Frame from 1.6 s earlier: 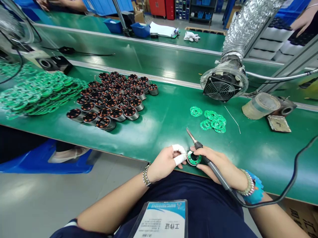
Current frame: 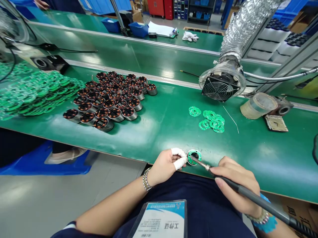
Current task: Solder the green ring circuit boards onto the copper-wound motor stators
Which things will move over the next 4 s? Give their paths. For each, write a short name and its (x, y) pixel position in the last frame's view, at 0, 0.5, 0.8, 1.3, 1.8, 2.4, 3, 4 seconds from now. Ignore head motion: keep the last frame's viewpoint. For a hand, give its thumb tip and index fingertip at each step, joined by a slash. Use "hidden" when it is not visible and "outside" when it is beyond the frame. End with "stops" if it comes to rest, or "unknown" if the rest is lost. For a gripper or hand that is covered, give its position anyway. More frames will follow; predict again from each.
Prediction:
soldering iron: (239, 189) (236, 188) (249, 186) (282, 132) (213, 163) (210, 160) stops
left hand: (189, 161)/(187, 162) (188, 161)/(186, 161) (188, 161)/(186, 161) (189, 161)/(186, 163) (192, 163)/(187, 154) (181, 157)/(187, 154) (184, 157)/(185, 153) (190, 153)/(187, 157)
right hand: (218, 179)/(210, 172) (216, 180)/(206, 174) (226, 177)/(218, 171) (273, 118)/(270, 112) (196, 164)/(198, 150) (196, 159)/(196, 147) stops

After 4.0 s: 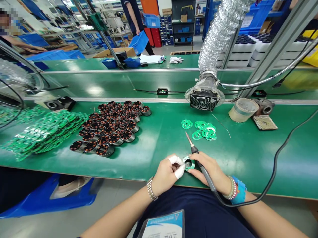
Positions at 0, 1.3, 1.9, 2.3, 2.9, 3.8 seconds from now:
left hand: (184, 166)/(183, 170) (180, 168)/(182, 163) (182, 165)/(182, 167) (180, 163)/(180, 166) (176, 177)/(185, 166) (184, 164)/(185, 165)

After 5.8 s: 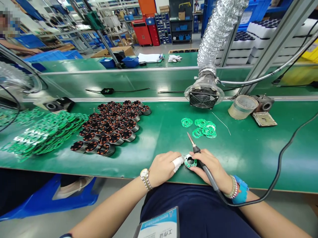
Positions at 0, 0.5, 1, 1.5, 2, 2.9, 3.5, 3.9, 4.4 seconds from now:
soldering iron: (204, 168) (204, 167) (204, 167) (203, 167) (204, 167) (232, 145) (231, 142) (227, 145) (210, 152)
copper-wound stator with green ring board: (190, 161) (192, 160) (192, 161) (194, 160) (194, 160) (177, 110) (178, 82) (140, 95) (140, 95)
green ring circuit board: hidden hidden hidden hidden hidden hidden hidden (189, 135) (194, 162)
green ring circuit board: (186, 122) (186, 122) (186, 122) (186, 122) (186, 122) (186, 122) (186, 122) (191, 135) (188, 137)
left hand: (181, 163)/(182, 162) (182, 161)/(183, 160) (181, 161)/(183, 160) (184, 163)/(181, 166) (189, 162)/(185, 160) (180, 122)/(176, 116) (180, 97)/(175, 87) (192, 143)/(191, 134) (197, 173)/(194, 154)
right hand: (192, 168)/(190, 159) (192, 168)/(190, 158) (192, 168)/(190, 159) (192, 168)/(190, 159) (192, 167)/(190, 159) (221, 141)/(221, 133) (221, 139)/(221, 131) (218, 141)/(219, 133) (201, 150)/(197, 140)

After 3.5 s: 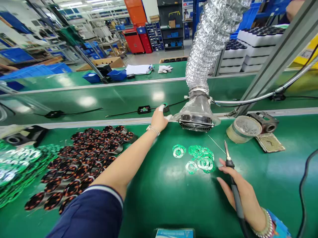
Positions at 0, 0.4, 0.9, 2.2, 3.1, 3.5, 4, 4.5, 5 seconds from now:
soldering iron: (234, 188) (230, 192) (208, 204) (195, 210) outside outside outside outside (233, 237)
copper-wound stator with green ring board: (165, 108) (41, 146) stops
copper-wound motor stator: hidden hidden hidden (151, 224) outside (164, 236) stops
green ring circuit board: hidden (182, 169) (190, 211) (184, 191) (187, 213) stops
green ring circuit board: (178, 151) (184, 171) (181, 175) stops
left hand: (171, 118)/(164, 107) (186, 182)/(185, 169) (193, 236)/(188, 204) outside/(152, 215) outside/(171, 232) outside/(169, 225) stops
right hand: (221, 180)/(220, 170) (218, 184)/(219, 173) (197, 197)/(191, 186) (193, 205)/(181, 200) (192, 232)/(185, 230) (210, 236)/(202, 226) (209, 236)/(203, 231) (208, 236)/(202, 232) (211, 234)/(205, 229)

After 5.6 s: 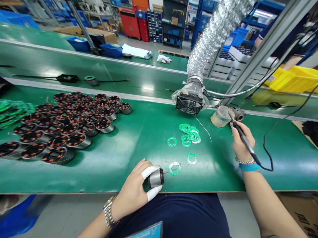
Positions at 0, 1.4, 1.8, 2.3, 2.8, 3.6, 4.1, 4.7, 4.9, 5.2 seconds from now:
soldering iron: (242, 137) (197, 172) (188, 167) (178, 171) (186, 166) (183, 174) (182, 173) (178, 177) (177, 175) (172, 173)
copper-wound motor stator: (156, 178) (163, 174) (162, 174) (162, 175) (164, 174) (163, 174) (164, 174) (164, 174) (163, 174) (160, 175)
green ring circuit board: (174, 169) (179, 168) (177, 161) (165, 173) (164, 171) (163, 173) (164, 172) (166, 170) (166, 171) (164, 174)
left hand: (158, 184)/(161, 170) (168, 183)/(166, 164) (167, 182)/(164, 167) (165, 181)/(163, 171) (163, 182)/(164, 174) (163, 182)/(165, 174) (165, 181)/(165, 174) (152, 177)/(156, 173) (161, 172)/(159, 172) (162, 173)/(157, 172)
right hand: (230, 130)/(232, 124) (177, 178)/(180, 161) (173, 168)/(174, 156) (161, 185)/(160, 166) (173, 170)/(171, 156) (175, 170)/(170, 165) (174, 169)/(168, 164) (165, 181)/(162, 166) (165, 180)/(162, 165) (164, 169)/(156, 165)

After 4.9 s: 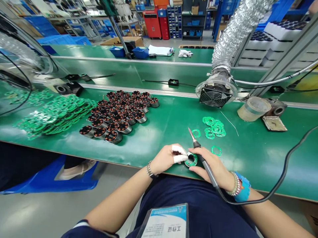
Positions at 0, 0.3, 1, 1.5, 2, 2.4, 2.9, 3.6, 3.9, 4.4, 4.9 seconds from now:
soldering iron: (204, 163) (200, 160) (226, 173) (225, 172) (217, 163) (209, 163) (201, 164) (224, 175) (225, 180) (226, 181) (228, 175)
left hand: (189, 159)/(186, 158) (190, 159)/(184, 158) (186, 156)/(183, 156) (185, 156)/(183, 156) (186, 156)/(183, 156) (183, 168)/(186, 167) (189, 164)/(186, 163) (187, 163)/(182, 162) stops
right hand: (193, 166)/(190, 152) (192, 155)/(186, 151) (211, 169)/(203, 161) (208, 167)/(200, 162) (203, 161)/(197, 153) (194, 166)/(192, 153) (192, 160)/(187, 155) (209, 170)/(203, 160) (211, 175)/(201, 171) (210, 176)/(200, 171) (212, 171)/(205, 163)

